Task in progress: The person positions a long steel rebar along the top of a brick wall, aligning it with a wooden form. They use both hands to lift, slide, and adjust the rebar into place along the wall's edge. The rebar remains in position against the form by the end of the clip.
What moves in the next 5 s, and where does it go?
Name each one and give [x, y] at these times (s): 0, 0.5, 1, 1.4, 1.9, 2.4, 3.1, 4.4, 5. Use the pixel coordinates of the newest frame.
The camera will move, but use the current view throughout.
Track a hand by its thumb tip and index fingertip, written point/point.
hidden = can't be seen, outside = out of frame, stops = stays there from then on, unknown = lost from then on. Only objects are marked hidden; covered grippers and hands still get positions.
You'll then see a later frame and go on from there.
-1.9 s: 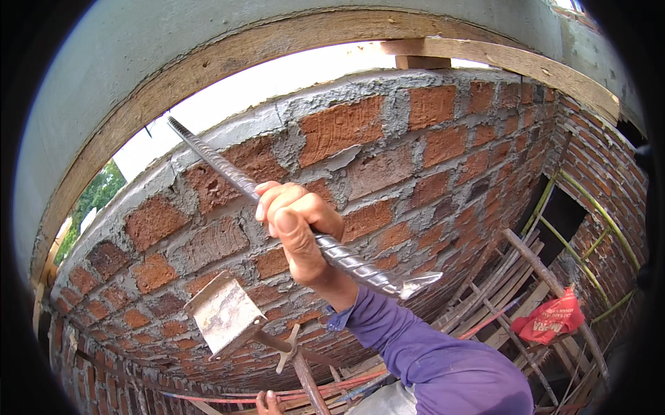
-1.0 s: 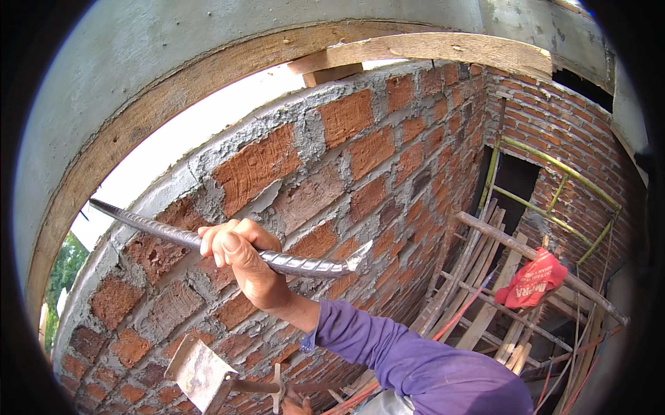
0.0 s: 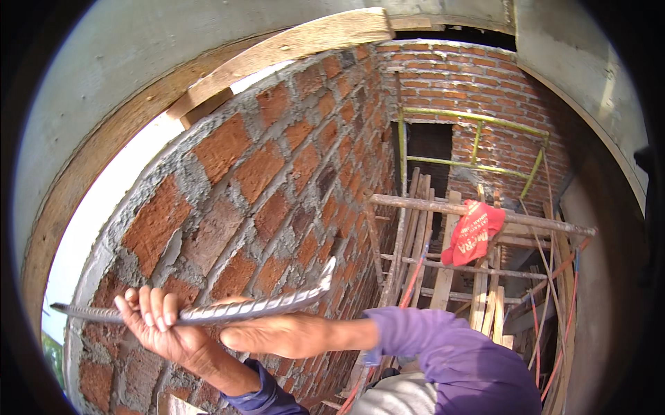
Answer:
ribbed steel rebar pry bar: [187, 316] [206, 248] [197, 224] [191, 186] [273, 123] [286, 119] [223, 137] [386, 300] [405, 284]
small wooden block: [207, 108] [207, 108] [207, 108] [207, 108] [207, 108] [206, 106] [181, 124] [181, 124] hidden
left hand: [116, 299]/[127, 298] [195, 214]/[214, 215] [241, 196]/[203, 210] [203, 132]/[214, 159] [301, 110]/[293, 120] [317, 99]/[307, 114] [243, 92]/[246, 119] [401, 293]/[396, 307] [424, 279]/[420, 276]
right hand: [238, 354]/[219, 333] [353, 259]/[366, 226] [361, 245]/[384, 213] [375, 135]/[405, 96] [428, 146]/[457, 132] [423, 152]/[446, 142] [409, 105]/[413, 80] [406, 326]/[407, 305] [507, 225]/[461, 208]

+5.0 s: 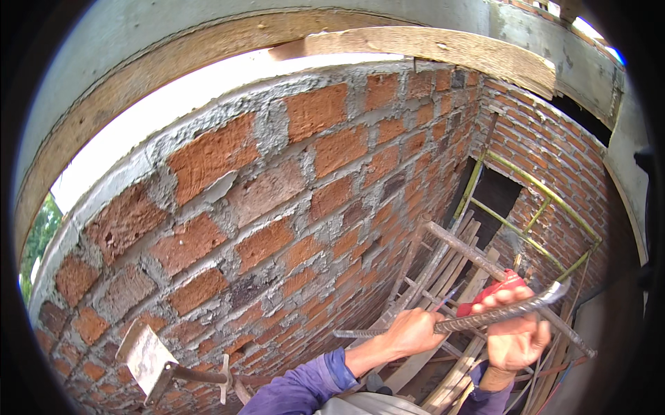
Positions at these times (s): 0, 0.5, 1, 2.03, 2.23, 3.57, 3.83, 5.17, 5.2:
ribbed steel rebar pry bar: [431, 328] [437, 318] [278, 187] [99, 146] [104, 154] [118, 203] [281, 224] [307, 219] [308, 219]
long wooden beam: [431, 43] [431, 43] [431, 43] [409, 42] [418, 38] [417, 41] [416, 43] stops
left hand: [447, 330]/[443, 324] [519, 398]/[503, 395] [390, 143]/[343, 179] [81, 81]/[83, 102] [90, 131]/[97, 159] [164, 122]/[178, 164] [349, 215]/[309, 229] [370, 247]/[347, 254] [370, 249]/[348, 256]

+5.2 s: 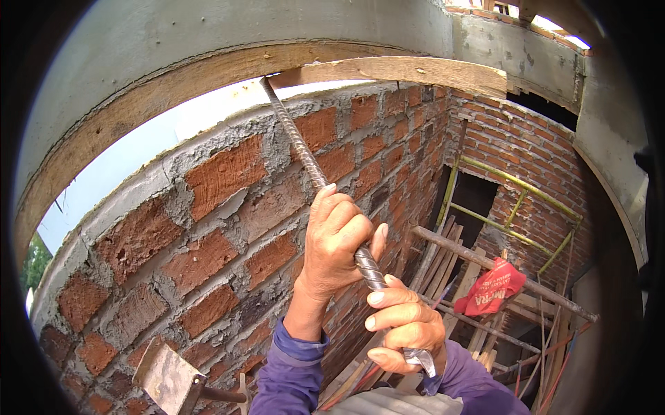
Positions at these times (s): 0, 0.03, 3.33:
ribbed steel rebar pry bar: [332, 207] [332, 207] [404, 11]
long wooden beam: [395, 68] [392, 69] [407, 74]
left hand: [382, 228]/[366, 235] [383, 229]/[366, 236] [424, 3]/[422, 6]
right hand: [365, 353]/[390, 346] [366, 355]/[391, 347] [609, 73]/[598, 53]

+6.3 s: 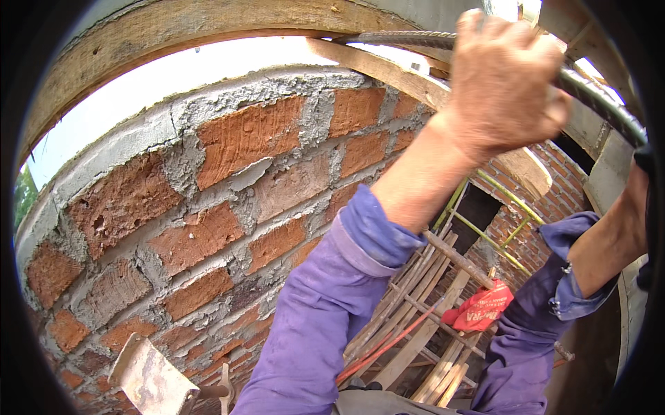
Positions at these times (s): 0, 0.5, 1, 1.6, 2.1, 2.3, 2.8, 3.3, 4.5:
ribbed steel rebar pry bar: [504, 54] [550, 113] [543, 81] [525, 156] [489, 153] [504, 152] [548, 84] [557, 59] [509, 150]
long wooden beam: [442, 100] [449, 96] [458, 99] [487, 127] [435, 115] [454, 118] [473, 111] [464, 94] [438, 111]
left hand: [557, 93]/[548, 65] [607, 163]/[602, 149] [604, 126]/[596, 110] [565, 192]/[547, 188] [565, 200]/[551, 186] [542, 198]/[532, 186] [568, 100]/[561, 92] [585, 97]/[576, 92] [546, 209]/[534, 200]

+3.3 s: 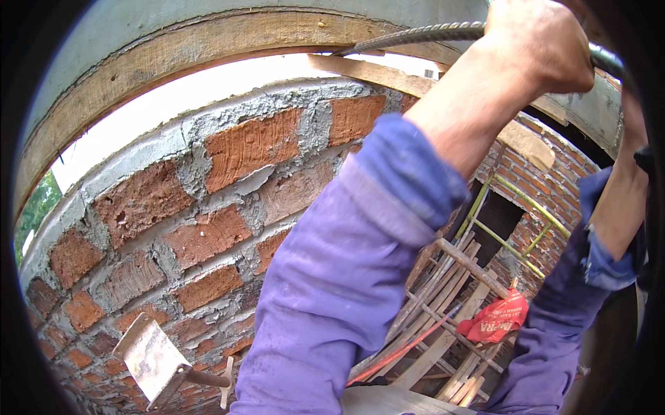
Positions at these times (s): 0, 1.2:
ribbed steel rebar pry bar: [525, 33] [498, 145]
long wooden beam: [431, 90] [426, 112]
left hand: [571, 74]/[562, 71] [539, 204]/[526, 196]

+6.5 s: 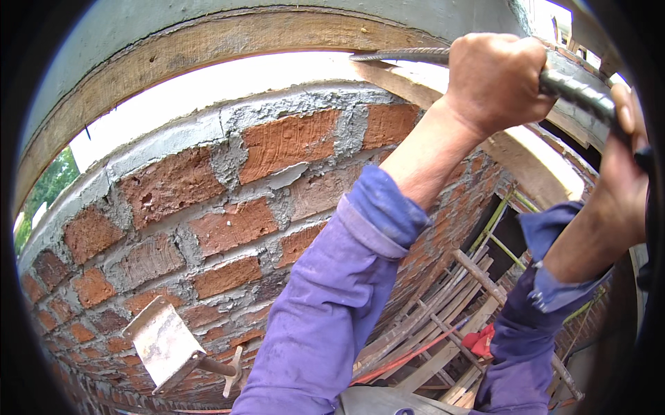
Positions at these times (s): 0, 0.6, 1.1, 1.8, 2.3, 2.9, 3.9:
ribbed steel rebar pry bar: [499, 65] [456, 167] [465, 164] [446, 155] [412, 174] [402, 176] [333, 163]
long wooden beam: [488, 135] [522, 151] [522, 153] [503, 143] [463, 124] [473, 116] [505, 123]
left hand: [538, 79]/[524, 76] [466, 166]/[442, 166] [465, 157]/[447, 147] [475, 164]/[445, 168] [463, 191]/[431, 192] [451, 188]/[428, 198] [347, 168]/[346, 167]

